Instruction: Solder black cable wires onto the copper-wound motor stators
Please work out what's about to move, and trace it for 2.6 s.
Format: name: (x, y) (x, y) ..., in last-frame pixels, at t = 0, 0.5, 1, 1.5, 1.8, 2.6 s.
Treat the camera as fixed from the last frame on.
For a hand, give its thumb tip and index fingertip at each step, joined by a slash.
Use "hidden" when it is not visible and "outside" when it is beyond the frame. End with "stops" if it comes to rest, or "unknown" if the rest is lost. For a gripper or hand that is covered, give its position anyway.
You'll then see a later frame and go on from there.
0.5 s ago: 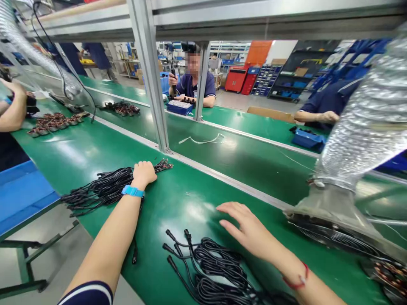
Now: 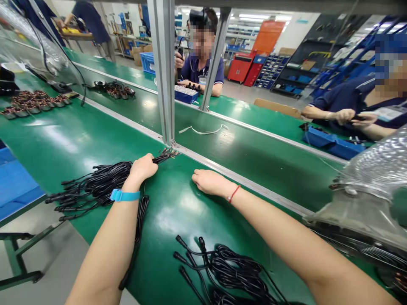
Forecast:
large bundle of black cables: (111, 180) (109, 180) (112, 190) (207, 191) stops
small bunch of coiled black cables: (232, 275) (232, 275) (232, 275) (232, 275) (229, 291) outside
left hand: (153, 166)/(153, 163) (153, 166)/(155, 164) (159, 157)/(155, 155) unknown
right hand: (198, 182)/(196, 184) (181, 166)/(179, 167) (254, 208)/(251, 205) outside outside outside

